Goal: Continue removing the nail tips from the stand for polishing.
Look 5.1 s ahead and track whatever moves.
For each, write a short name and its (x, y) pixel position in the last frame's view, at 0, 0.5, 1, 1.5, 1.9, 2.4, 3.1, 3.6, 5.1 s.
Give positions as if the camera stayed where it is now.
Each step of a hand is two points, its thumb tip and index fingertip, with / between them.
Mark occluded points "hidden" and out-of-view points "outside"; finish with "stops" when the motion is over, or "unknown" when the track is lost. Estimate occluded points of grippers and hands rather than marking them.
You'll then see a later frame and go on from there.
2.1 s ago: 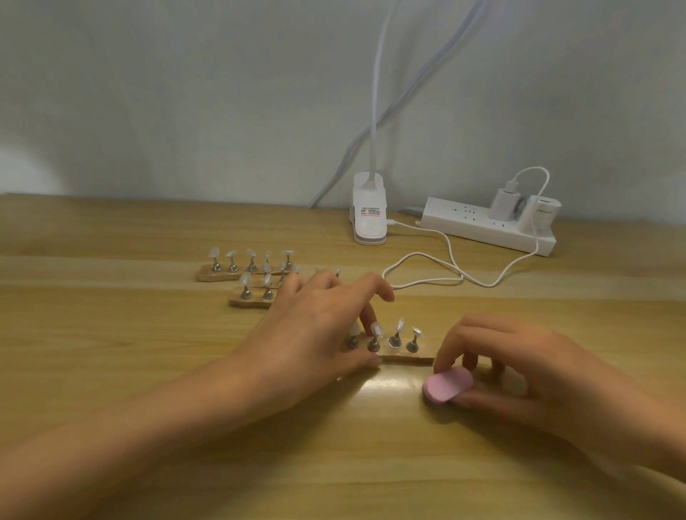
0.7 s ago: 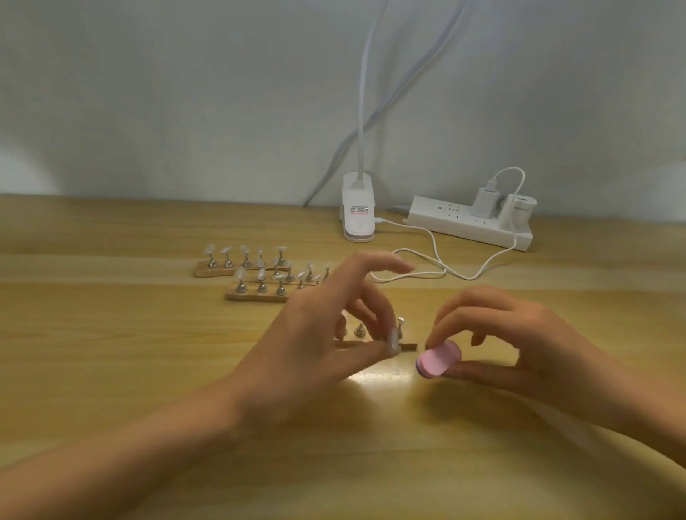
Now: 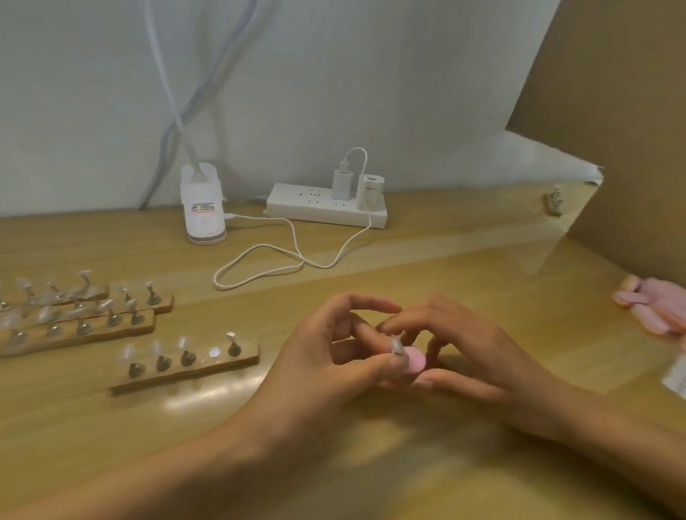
pink and purple nail buffer: (411, 360) (527, 337) (425, 344) (277, 399) (195, 346) (167, 383) (170, 389) (178, 378) (192, 358)
small metal stand with nail tip: (398, 347) (517, 330) (410, 337) (260, 389) (172, 341) hidden hidden hidden (174, 388)
sheet of white adhesive nail tabs: (676, 376) outside (455, 295) (392, 279) (385, 306) stops
left hand: (422, 366)/(411, 312) (521, 333)/(513, 294) (418, 363)/(408, 298) (264, 413)/(267, 339) (192, 362)/(178, 282) (180, 382)/(159, 302) (180, 380)/(143, 305) (178, 387)/(141, 311) (191, 391)/(158, 291)
right hand: (413, 363)/(391, 333) (658, 399)/(625, 340) (459, 255)/(448, 212) (386, 299)/(378, 260) (183, 374)/(177, 338) (181, 389)/(181, 356) (188, 384)/(179, 359) (193, 384)/(177, 356) (197, 376)/(182, 348)

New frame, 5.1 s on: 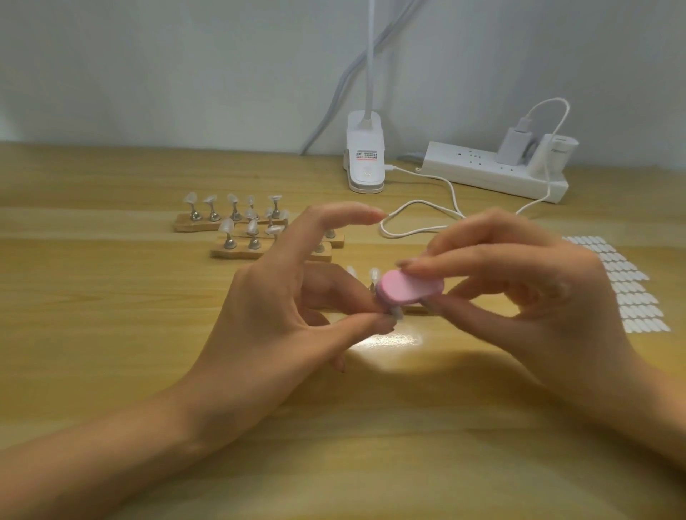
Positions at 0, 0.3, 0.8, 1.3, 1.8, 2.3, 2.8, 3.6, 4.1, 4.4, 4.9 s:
pink and purple nail buffer: (409, 286) (386, 333) (409, 290) (457, 266) (427, 300) (399, 320) (385, 340) (401, 302) (392, 326) (412, 285) (387, 337)
left hand: (409, 319)/(389, 209) (401, 315)/(390, 225) (396, 306)/(369, 243) (396, 303)/(380, 200) (397, 312)/(377, 202) (398, 313)/(375, 228) (403, 316)/(372, 230) (408, 313)/(371, 237) stops
right hand: (411, 306)/(401, 273) (409, 312)/(395, 283) (411, 310)/(401, 278) (463, 281)/(462, 237) (437, 308)/(426, 276) (419, 315)/(407, 288) (408, 319)/(404, 291) (410, 302)/(407, 269) (410, 313)/(403, 281) (415, 302)/(407, 276) (410, 309)/(400, 284)

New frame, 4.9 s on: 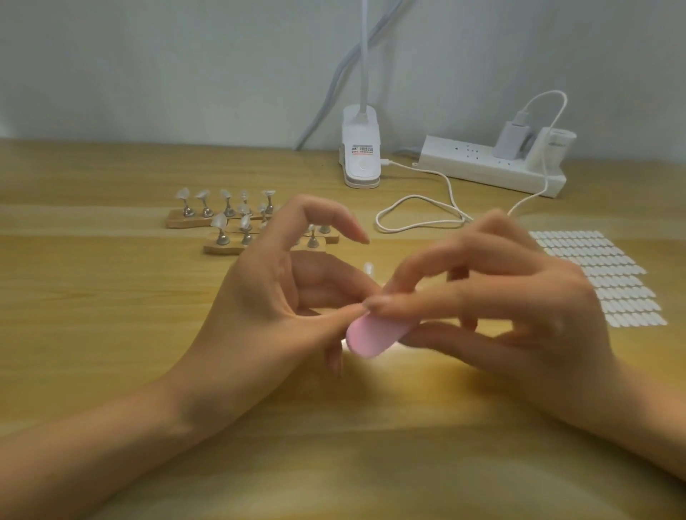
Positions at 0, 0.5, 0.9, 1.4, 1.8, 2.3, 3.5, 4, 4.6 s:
pink and purple nail buffer: (379, 332) (403, 282) (390, 314) (402, 280) (402, 286) (423, 257) (408, 287) (406, 283) (440, 366)
small metal stand with nail tip: (397, 312) (398, 317) (396, 312) (394, 305) (394, 301) (395, 297) hidden hidden (394, 293)
left hand: (399, 303)/(361, 235) (398, 306)/(359, 254) (390, 299)/(363, 237) (389, 296)/(347, 243) (398, 302)/(352, 249) (389, 296)/(352, 244) (400, 303)/(336, 238) (390, 300)/(345, 243) (403, 298)/(342, 238)
right hand: (403, 304)/(392, 278) (422, 273)/(417, 242) (411, 296)/(403, 266) (407, 296)/(398, 268) (406, 289)/(397, 265) (437, 256)/(439, 221) (406, 320)/(396, 277) (416, 285)/(411, 255) (422, 305)/(404, 304)

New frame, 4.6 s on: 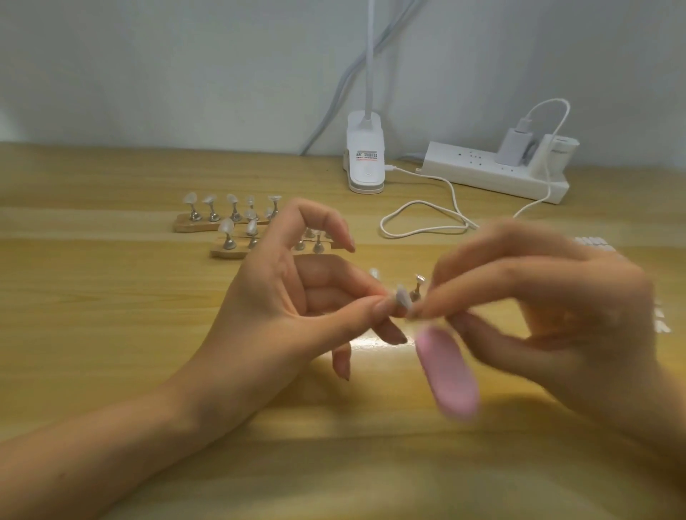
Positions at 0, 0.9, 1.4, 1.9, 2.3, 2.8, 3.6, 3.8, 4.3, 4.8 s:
pink and purple nail buffer: (447, 372) (437, 368) (446, 301) (419, 292) (403, 318) (453, 269) (431, 275) (417, 280) (424, 282) (394, 293)
small metal stand with nail tip: (401, 299) (387, 296) (397, 315) (409, 316) (408, 315) (406, 315) (386, 306) (386, 307) (377, 308) (381, 318)
left hand: (410, 304)/(350, 244) (391, 306)/(365, 242) (387, 319)/(369, 239) (392, 316)/(351, 250) (412, 330)/(354, 250) (398, 316)/(372, 250) (407, 314)/(372, 239) (404, 320)/(369, 250) (408, 318)/(383, 248) (409, 327)/(370, 249)
right hand: (428, 311)/(411, 311) (450, 386)/(403, 333) (460, 319)/(447, 279) (429, 314)/(417, 271) (419, 318)/(415, 278) (468, 282)/(453, 242) (437, 303)/(429, 261) (428, 303)/(437, 271) (431, 304)/(432, 266) (412, 304)/(411, 280)

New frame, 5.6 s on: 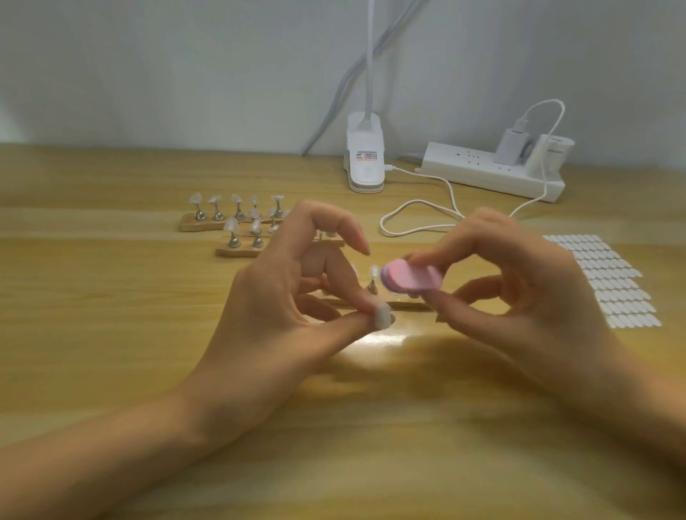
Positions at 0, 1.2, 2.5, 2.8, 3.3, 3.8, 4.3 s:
pink and purple nail buffer: (412, 277) (416, 278) (447, 271) (420, 292) (415, 308) (429, 300) (420, 316)
small metal stand with nail tip: (382, 316) (384, 319) (390, 312) (396, 318) (398, 332) (396, 319) (399, 293)
left hand: (407, 313)/(369, 244) (404, 314)/(369, 246) (397, 316)/(377, 240) (399, 326)/(387, 232) (408, 336)/(391, 211) (411, 316)/(390, 194) (405, 321)/(384, 195)
right hand: (412, 305)/(409, 274) (416, 301)/(414, 271) (444, 298)/(436, 257) (432, 314)/(416, 276) (432, 322)/(413, 280) (445, 320)/(428, 275) (441, 328)/(422, 286)

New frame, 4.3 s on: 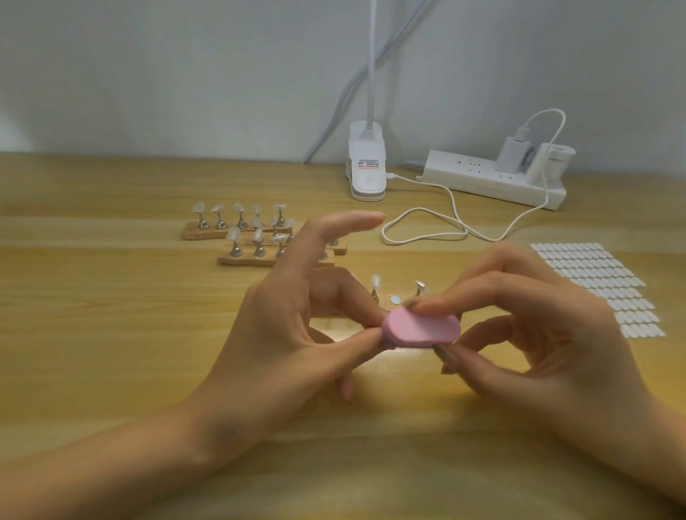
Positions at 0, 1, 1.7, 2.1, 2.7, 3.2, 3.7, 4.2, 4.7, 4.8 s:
pink and purple nail buffer: (421, 328) (472, 248) (469, 248) (479, 235) (445, 295) (419, 325) (418, 309) (428, 285) (425, 313) (420, 325)
small metal stand with nail tip: (401, 307) (411, 249) (403, 281) (399, 287) stops
small metal stand with nail tip: (419, 288) (419, 288) (419, 288) (440, 292) (383, 292) (391, 298) (399, 304) (408, 311) (408, 316) (408, 317)
left hand: (406, 333)/(386, 208) (436, 254)/(436, 146) (411, 295)/(450, 214) (435, 295)/(486, 195) (388, 299)/(375, 176) (408, 331)/(384, 211) (401, 317)/(371, 226) (405, 322)/(372, 250) (410, 322)/(381, 230) (410, 324)/(384, 230)
right hand: (442, 341)/(424, 299) (487, 264)/(466, 237) (488, 261)/(466, 235) (500, 250)/(475, 228) (464, 304)/(451, 264) (439, 330)/(425, 303) (424, 326)/(422, 295) (428, 312)/(425, 276) (440, 323)/(432, 286) (436, 328)/(429, 291)

